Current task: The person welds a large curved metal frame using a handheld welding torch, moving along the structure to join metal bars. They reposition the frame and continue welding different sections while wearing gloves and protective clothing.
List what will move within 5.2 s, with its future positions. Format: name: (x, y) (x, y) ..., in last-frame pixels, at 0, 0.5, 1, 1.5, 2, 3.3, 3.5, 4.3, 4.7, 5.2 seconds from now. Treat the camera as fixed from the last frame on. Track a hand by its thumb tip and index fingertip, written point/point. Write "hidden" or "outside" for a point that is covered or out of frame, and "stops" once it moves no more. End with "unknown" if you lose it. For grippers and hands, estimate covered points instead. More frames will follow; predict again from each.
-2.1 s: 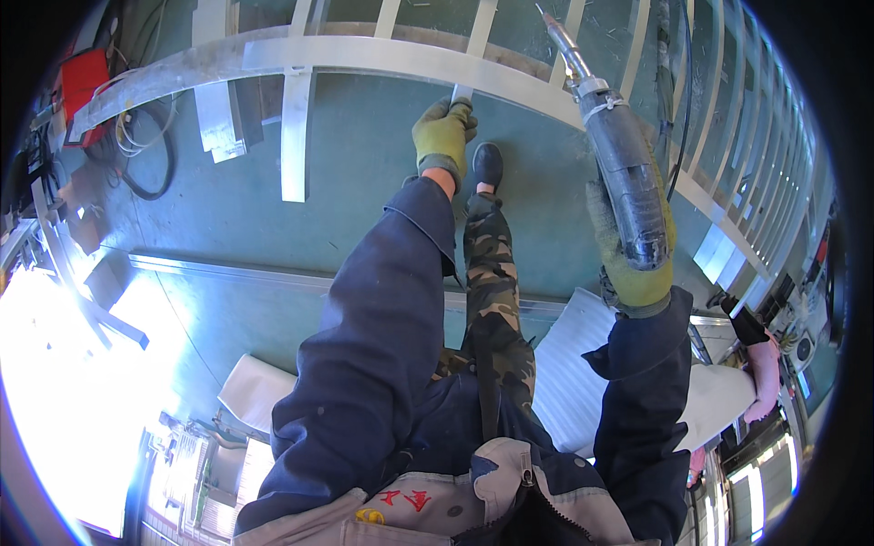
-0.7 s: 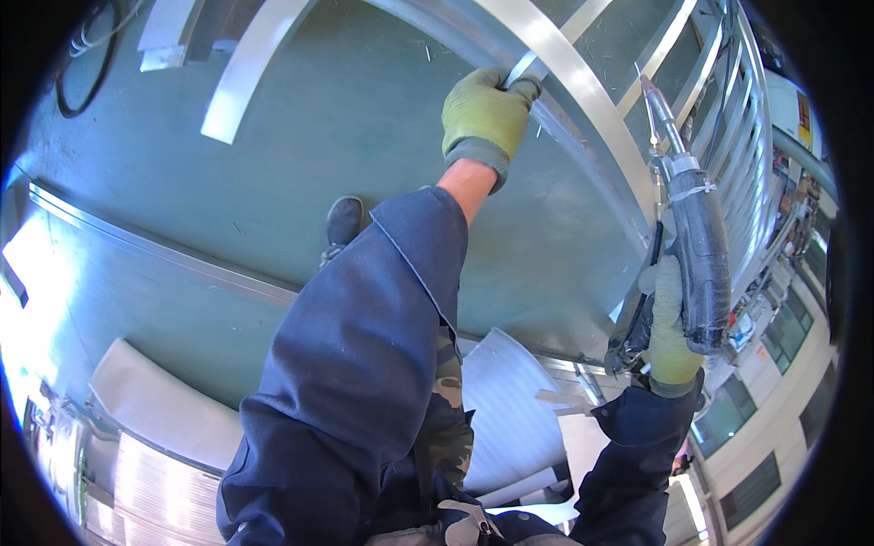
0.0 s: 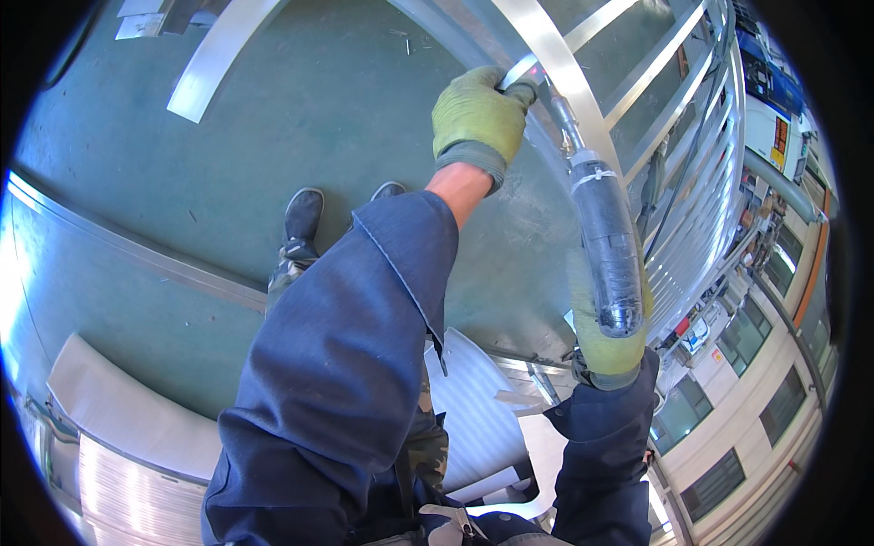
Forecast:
handheld welding torch: (604, 232) (587, 221) (581, 217) (579, 211) (582, 210) (597, 219) (592, 213) (589, 208) (590, 207) (592, 215)
right hand: (583, 263)/(607, 222) (557, 266)/(604, 203) (559, 258)/(601, 194) (559, 253)/(605, 187) (557, 254)/(603, 184) (594, 255)/(610, 211) (571, 254)/(604, 198) (570, 241)/(611, 186) (567, 244)/(608, 193) (573, 250)/(611, 195)

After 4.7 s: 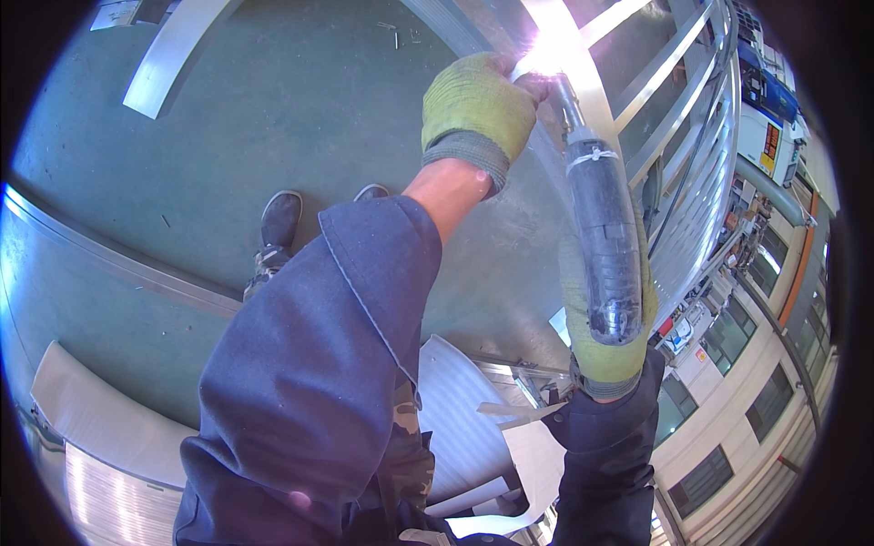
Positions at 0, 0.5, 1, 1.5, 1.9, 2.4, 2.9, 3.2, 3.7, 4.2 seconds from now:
handheld welding torch: (601, 222) (602, 230) (628, 260) (752, 206) (701, 13) outside (523, 5) (519, 13) (533, 15) (532, 17)
sleeved welding cable: hidden hidden hidden (700, 372) (808, 407) (798, 328) (796, 326) (795, 320) (803, 322) (802, 339)
small metal tab: (526, 63) (529, 66) (544, 68) (539, 74) (531, 68) (505, 76) (506, 78) (503, 80) (494, 79) (503, 81)
left hand: (543, 79)/(508, 81) (539, 81)/(509, 87) (530, 91)/(503, 99) (515, 116)/(492, 118) (580, 139)/(521, 102) (578, 136)/(526, 100) (584, 133)/(531, 96) stops
right hand: (573, 263)/(623, 207) (579, 268)/(626, 209) (592, 304)/(652, 228) (722, 288)/(733, 234) (740, 82)/(709, 73) (564, 29)/(598, 45) (525, 39)/(576, 48) (517, 43)/(584, 53) (553, 48)/(549, 31) (531, 51)/(578, 46)

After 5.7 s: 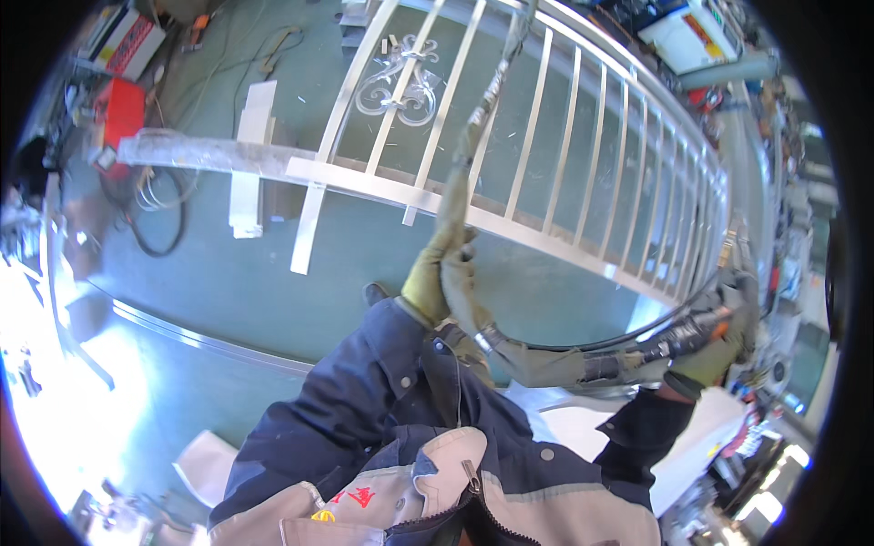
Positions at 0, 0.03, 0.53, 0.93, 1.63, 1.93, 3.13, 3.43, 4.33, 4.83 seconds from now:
handheld welding torch: (731, 293) (719, 294) (488, 293) (441, 264) (438, 255) (437, 255) (437, 251) (438, 251) (468, 287) (528, 336)
sleeved welding cable: (457, 273) (454, 273) (406, 235) (399, 219) (328, 216) (316, 218) (402, 236) (361, 229) (427, 239) (498, 268)
left hand: (460, 222)/(486, 237) (450, 221)/(477, 235) (374, 174)/(431, 180) (368, 154)/(424, 174) (338, 161)/(352, 136) (305, 154)/(353, 142) (390, 151)/(445, 174) (378, 138)/(393, 143) (417, 170)/(469, 175) (514, 224)/(516, 214)
right hand: (744, 309)/(741, 291) (724, 308)/(719, 293) (504, 285)/(495, 281) (456, 261)/(444, 255) (451, 251)/(443, 244) (449, 250)/(440, 244) (449, 250)/(438, 242) (450, 250)/(438, 242) (481, 292)/(469, 285) (539, 344)/(528, 331)

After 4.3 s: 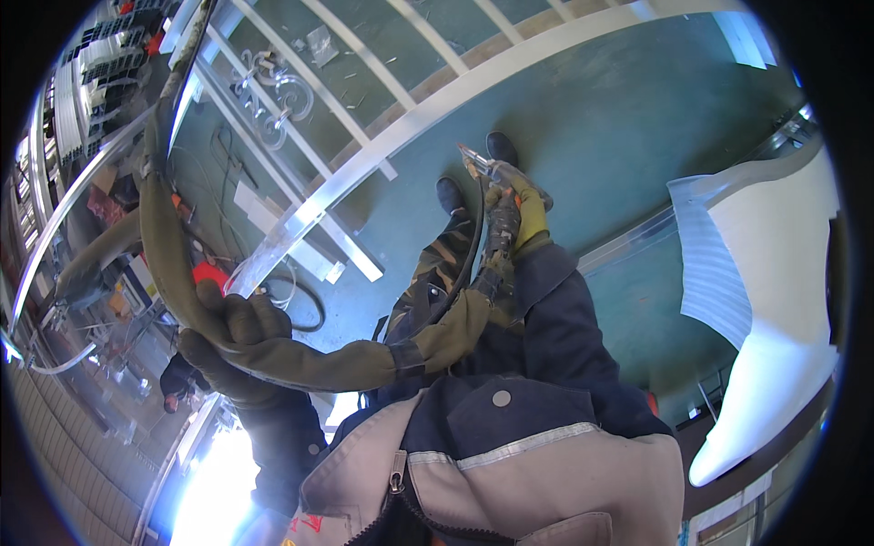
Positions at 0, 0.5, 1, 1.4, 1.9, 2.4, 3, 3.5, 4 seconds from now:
handheld welding torch: (496, 180) (610, 174) (747, 183) (801, 181) hidden hidden hidden hidden hidden
sleeved welding cable: (239, 349) (323, 269) (451, 164) (524, 83) (577, 92) outside hidden (743, 86) hidden
left hand: (176, 348)/(204, 276) (247, 270)/(295, 195) (423, 116)/(458, 102) (504, 38)/(532, 40) (477, 8)/(498, 13) unknown
right hand: (513, 173)/(496, 177) (629, 175)/(608, 166) (758, 180)/(730, 165) (809, 187)/(789, 163) unknown

